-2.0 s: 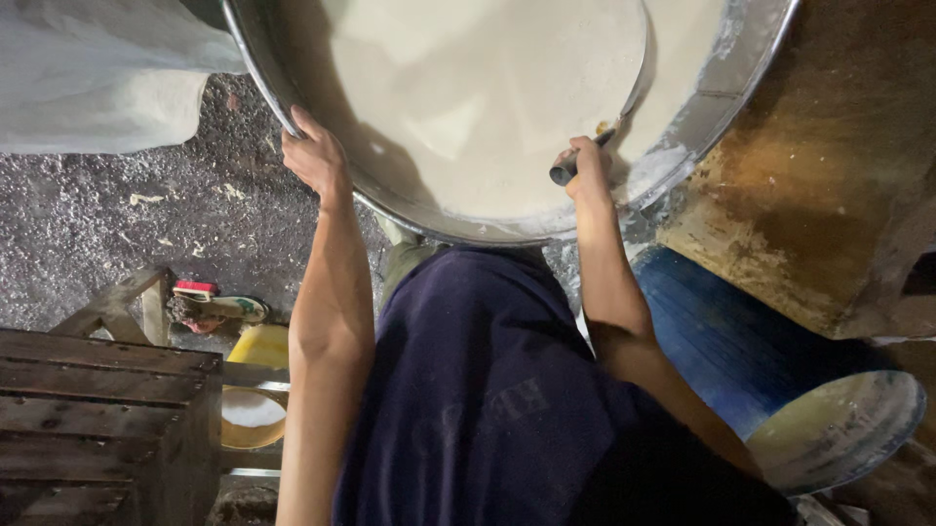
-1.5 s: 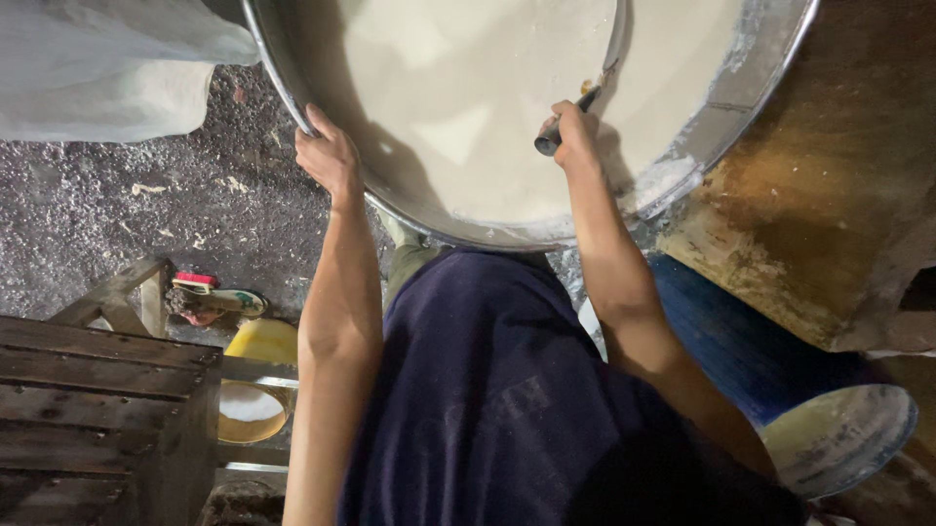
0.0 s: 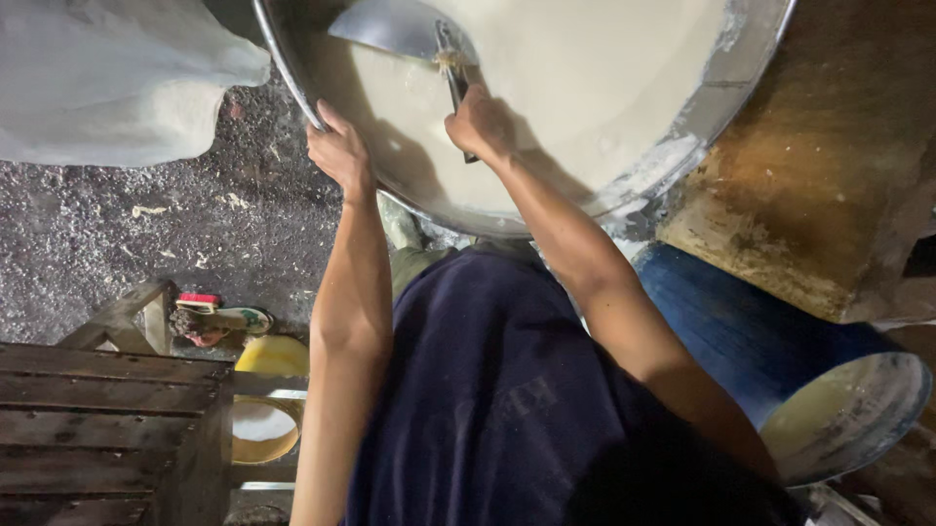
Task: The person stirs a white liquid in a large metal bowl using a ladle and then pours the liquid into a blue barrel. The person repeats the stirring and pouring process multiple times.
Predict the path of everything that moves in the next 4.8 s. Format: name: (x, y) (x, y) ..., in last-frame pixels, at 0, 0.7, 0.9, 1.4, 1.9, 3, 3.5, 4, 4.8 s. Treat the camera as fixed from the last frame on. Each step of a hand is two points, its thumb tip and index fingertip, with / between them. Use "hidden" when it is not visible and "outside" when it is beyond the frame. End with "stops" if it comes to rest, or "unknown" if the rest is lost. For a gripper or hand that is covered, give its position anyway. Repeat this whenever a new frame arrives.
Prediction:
large metal ladle: (409, 35) (465, 125) (490, 142) (562, 178) (627, 180) (801, 207) (723, 162) (680, 148) (805, 290)
left hand: (319, 102)/(326, 120) (321, 99)/(319, 120) (319, 100)/(320, 120) (320, 92)/(320, 114) (321, 88)/(325, 110) (325, 74)/(314, 89) (253, 106)/(279, 110) (414, 302)/(402, 310) (408, 344)/(401, 329)
right hand: (461, 117)/(478, 105) (525, 183)/(526, 163) (550, 196)/(550, 177) (613, 234)/(611, 220) (699, 245)/(697, 232) (767, 329)/(796, 321) (633, 265)/(629, 267) (607, 249)/(604, 242) (746, 313)/(745, 303)

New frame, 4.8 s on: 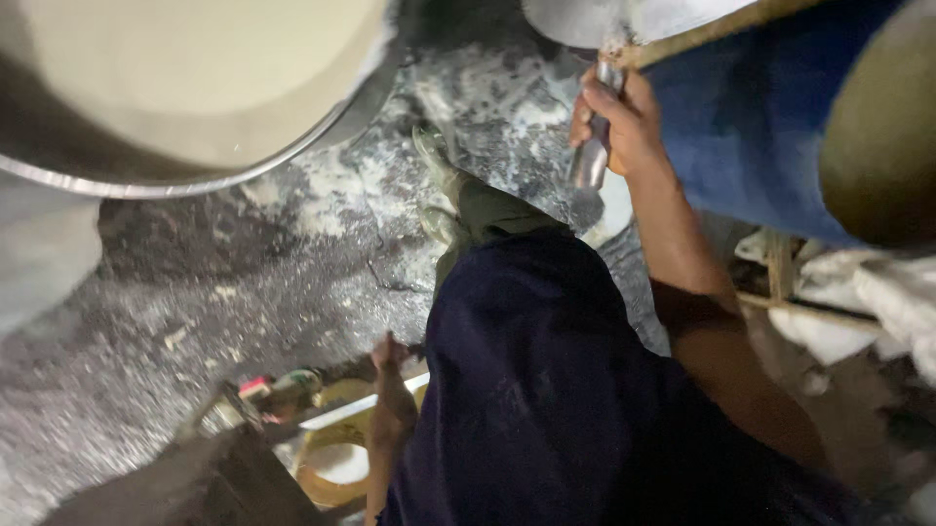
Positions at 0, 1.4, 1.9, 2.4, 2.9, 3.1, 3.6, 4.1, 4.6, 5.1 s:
large metal ladle: (626, 18) (800, 224) (900, 144) (719, 18) outside outside outside outside outside outside
left hand: (418, 338)/(406, 329) (525, 221)/(501, 210) (521, 197)/(500, 194) (355, 239)/(365, 245) (247, 255)/(247, 255) (249, 239)/(244, 249) (251, 237)/(243, 247) (236, 241)/(232, 249) (227, 263)/(225, 266) (312, 253)/(300, 278)
right hand: (592, 92)/(590, 83) (749, 273)/(736, 271) (812, 228)/(796, 232) (745, 136)/(757, 143) (471, 47)/(482, 50) (343, 25)/(355, 28) (258, 24)/(264, 30) (335, 1)/(341, 8) outside (844, 184)/(844, 192)

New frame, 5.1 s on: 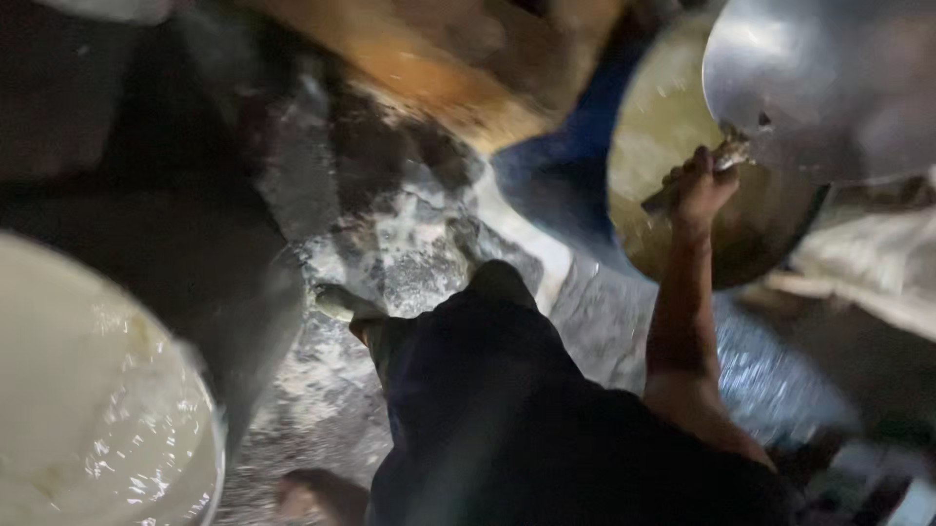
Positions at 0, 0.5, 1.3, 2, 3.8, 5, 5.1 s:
large metal ladle: (819, 85) (716, 151) (636, 109) (131, 201) outside (625, 208) (620, 197)
left hand: (283, 474)/(288, 504) (349, 382)/(334, 429) (283, 413)/(287, 438) outside (267, 481)/(289, 494) (300, 403)/(290, 406) (293, 420)/(291, 429)
right hand: (709, 143)/(714, 148) (669, 196)/(665, 206) (668, 224)/(671, 226) (293, 262)/(302, 262) (317, 113)/(322, 99) (605, 290)/(599, 292) (612, 290)/(603, 289)

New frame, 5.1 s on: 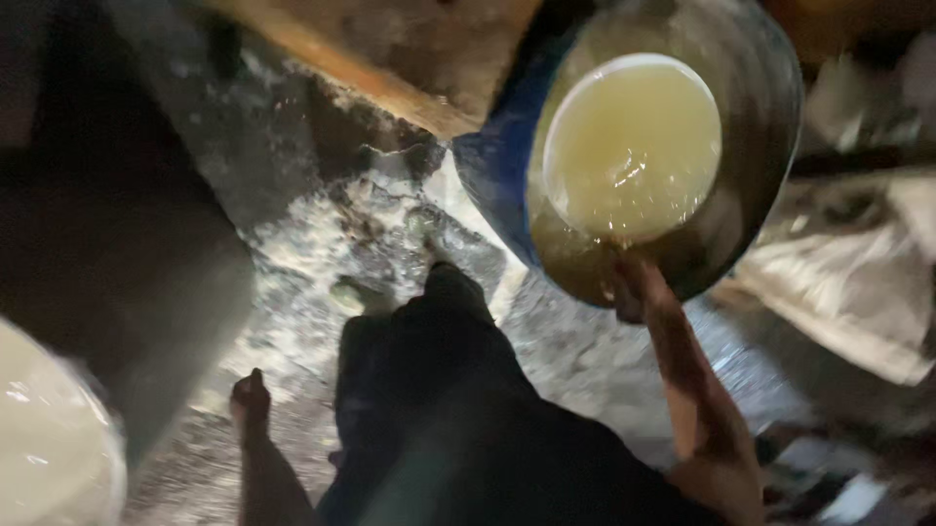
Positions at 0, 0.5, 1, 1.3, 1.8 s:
large metal ladle: (632, 153) (464, 73) (30, 172) outside outside
left hand: (259, 358)/(256, 369) (246, 399)/(253, 404) (129, 524)/(136, 508) (69, 483)/(48, 525) (64, 474)/(41, 510)
right hand: (613, 255)/(604, 254) (536, 194)/(542, 199) (200, 240)/(209, 241) (52, 265)/(63, 266) outside/(2, 235)

